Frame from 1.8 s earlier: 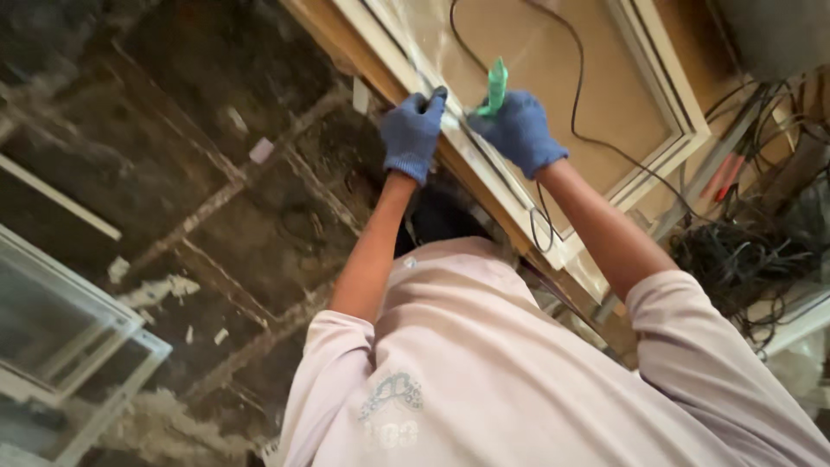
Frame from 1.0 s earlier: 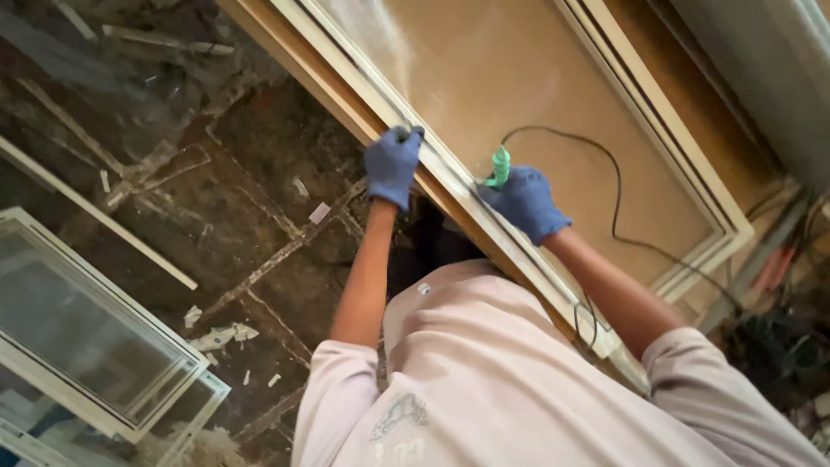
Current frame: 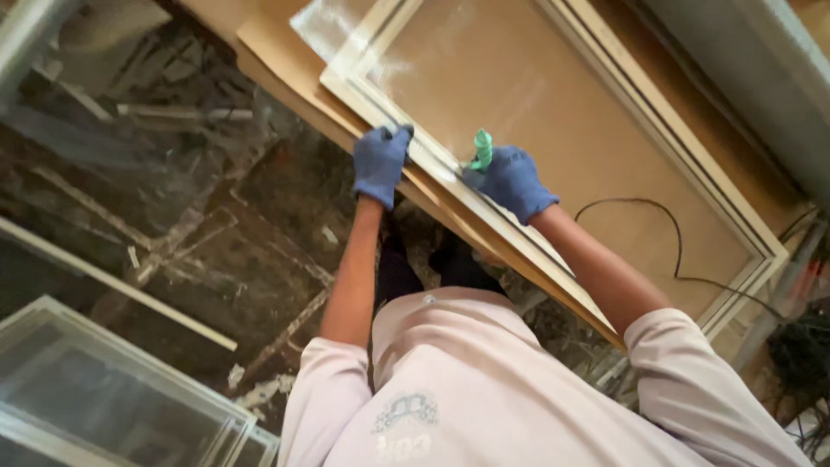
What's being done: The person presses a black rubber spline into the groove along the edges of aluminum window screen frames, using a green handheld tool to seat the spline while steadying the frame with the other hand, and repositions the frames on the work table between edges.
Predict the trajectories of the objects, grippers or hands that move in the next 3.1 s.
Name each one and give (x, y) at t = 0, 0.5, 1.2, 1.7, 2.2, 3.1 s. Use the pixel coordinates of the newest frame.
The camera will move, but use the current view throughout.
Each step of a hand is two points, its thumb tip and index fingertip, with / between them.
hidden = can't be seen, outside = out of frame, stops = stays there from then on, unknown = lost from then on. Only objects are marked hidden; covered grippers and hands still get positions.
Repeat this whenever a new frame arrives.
green spline roller tool: (481, 152) (438, 100) (415, 73) (382, 32) (518, 185) (797, 412)
left hand: (410, 128)/(403, 149) (377, 95)/(372, 118) (361, 84)/(360, 108) (353, 76)/(356, 100) (355, 128)/(356, 129) (649, 348)/(667, 335)
right hand: (458, 169)/(472, 171) (415, 121)/(429, 124) (394, 101)/(412, 103) (361, 70)/(383, 65) (469, 179)/(470, 174) (800, 391)/(783, 391)

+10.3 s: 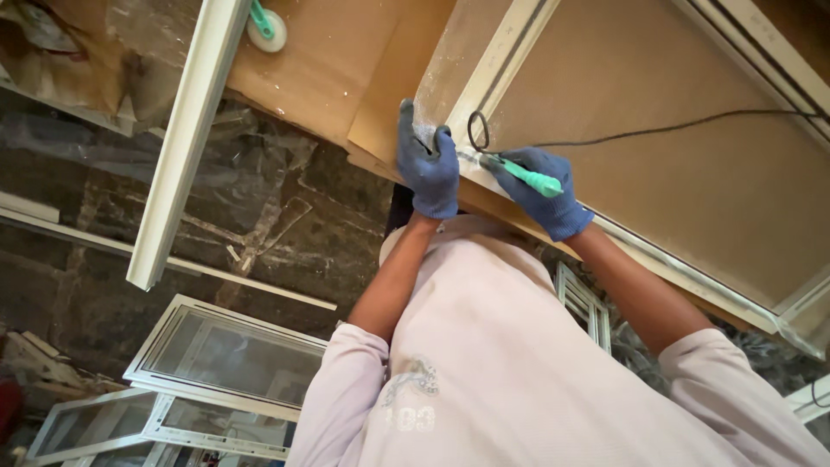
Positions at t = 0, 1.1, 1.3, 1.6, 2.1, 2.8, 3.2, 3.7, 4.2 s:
green spline roller tool: (525, 176) (503, 154) (485, 149) (485, 142) (627, 252) (655, 297) (631, 267) (618, 269) (540, 205)
black rubber spline cord: (622, 135) (659, 130) (649, 132) (657, 133) (569, 134) (620, 121) (638, 145) (633, 116) (575, 147)
left hand: (440, 130)/(405, 103) (431, 128)/(409, 102) (429, 126)/(406, 100) (427, 120)/(402, 90) (416, 98)/(379, 88) (475, 173)/(476, 146) (497, 202)/(496, 171) (424, 55)/(430, 42) (406, 124)/(392, 121)
right hand: (495, 169)/(502, 161) (481, 161)/(495, 155) (477, 158)/(492, 154) (473, 155)/(483, 153) (603, 246)/(607, 240) (640, 280)/(655, 272) (621, 242)/(645, 234) (624, 235)/(639, 231) (516, 179)/(522, 176)

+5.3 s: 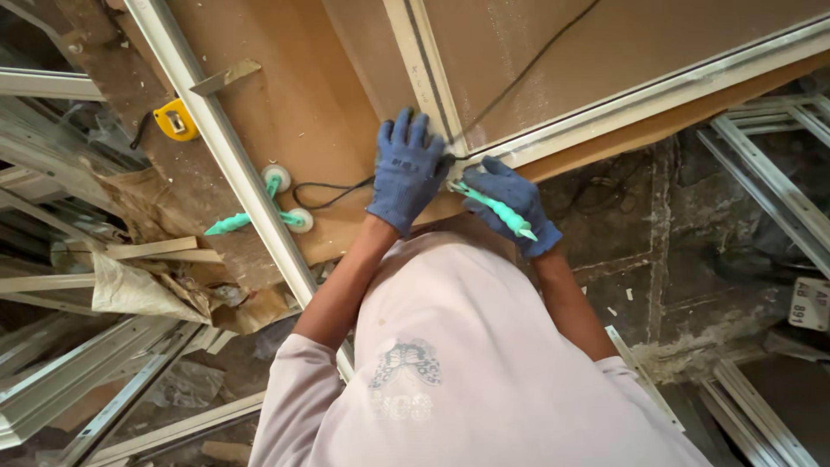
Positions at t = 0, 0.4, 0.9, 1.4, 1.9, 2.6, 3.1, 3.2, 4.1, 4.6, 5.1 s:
green spline roller tool: (495, 208) (502, 208) (498, 203) (477, 185) (469, 183) (463, 168) (543, 162) (568, 156) (509, 110) outside (532, 4)
black rubber spline cord: (512, 84) (337, 166) (212, 122) (225, 122) (319, 68) (115, 38) (227, 73) (227, 73) (227, 73) (227, 73) (245, 65)
left hand: (449, 160)/(437, 139) (264, 161)/(257, 161) (101, 207)/(103, 212) (338, 87)/(316, 49) (315, 80)/(304, 78) (165, 159)/(128, 164) (425, 132)/(422, 130) (424, 136)/(424, 133) (418, 133)/(432, 129) (422, 132)/(436, 129) (387, 185)/(378, 185)
right hand: (466, 203)/(465, 185) (474, 205)/(471, 186) (469, 202)/(467, 191) (451, 201)/(440, 191) (442, 199)/(436, 187) (439, 191)/(445, 182) (496, 162)/(493, 154) (510, 153)/(511, 144) (473, 133)/(493, 142) outside (469, 16)/(471, 21)

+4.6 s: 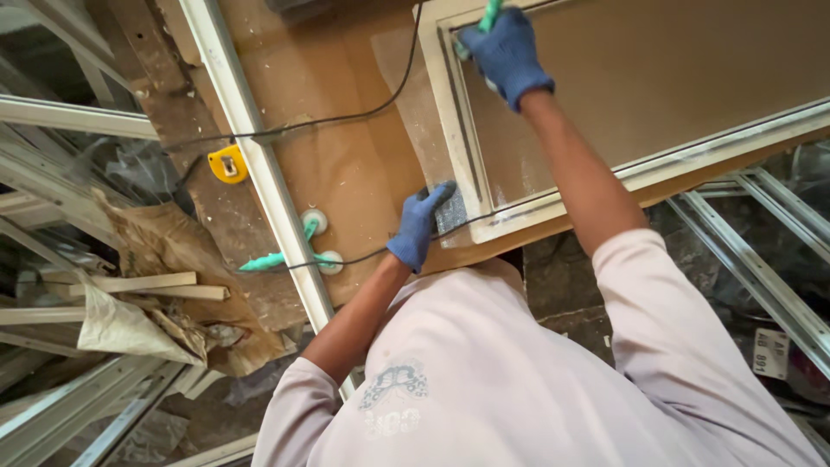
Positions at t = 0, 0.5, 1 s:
green spline roller tool: (486, 19) (556, 97) (530, 243)
black rubber spline cord: (285, 127) (300, 124) (348, 256)
left hand: (444, 188)/(454, 185) (418, 235)/(407, 234) (393, 232)/(406, 232)
right hand: (458, 26)/(471, 42) (504, 101)/(503, 105) (513, 229)/(513, 215)

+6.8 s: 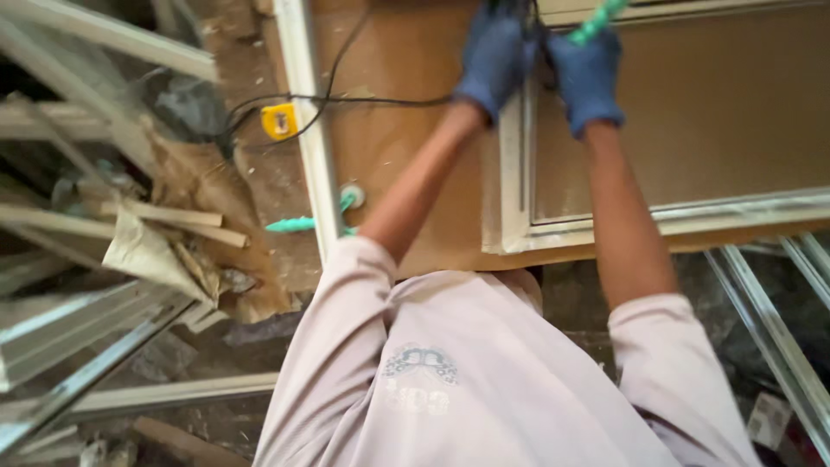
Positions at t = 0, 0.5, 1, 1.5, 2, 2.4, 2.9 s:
green spline roller tool: (594, 23) (444, 212) (393, 202) stops
black rubber spline cord: (363, 100) (381, 88) (381, 88) (381, 88) (369, 89) stops
flat metal cutting blade: hidden hidden hidden (494, 144) (549, 27) (545, 29) (541, 30)
left hand: (539, 42)/(528, 11) (351, 131)/(345, 113) (345, 102)/(342, 101) (486, 143)/(481, 134) outside outside outside
right hand: (542, 22)/(558, 46) (428, 246)/(435, 229) (440, 238)/(441, 212) (504, 152)/(503, 131) (569, 45)/(564, 29) (572, 45)/(559, 27) (568, 36)/(553, 22)

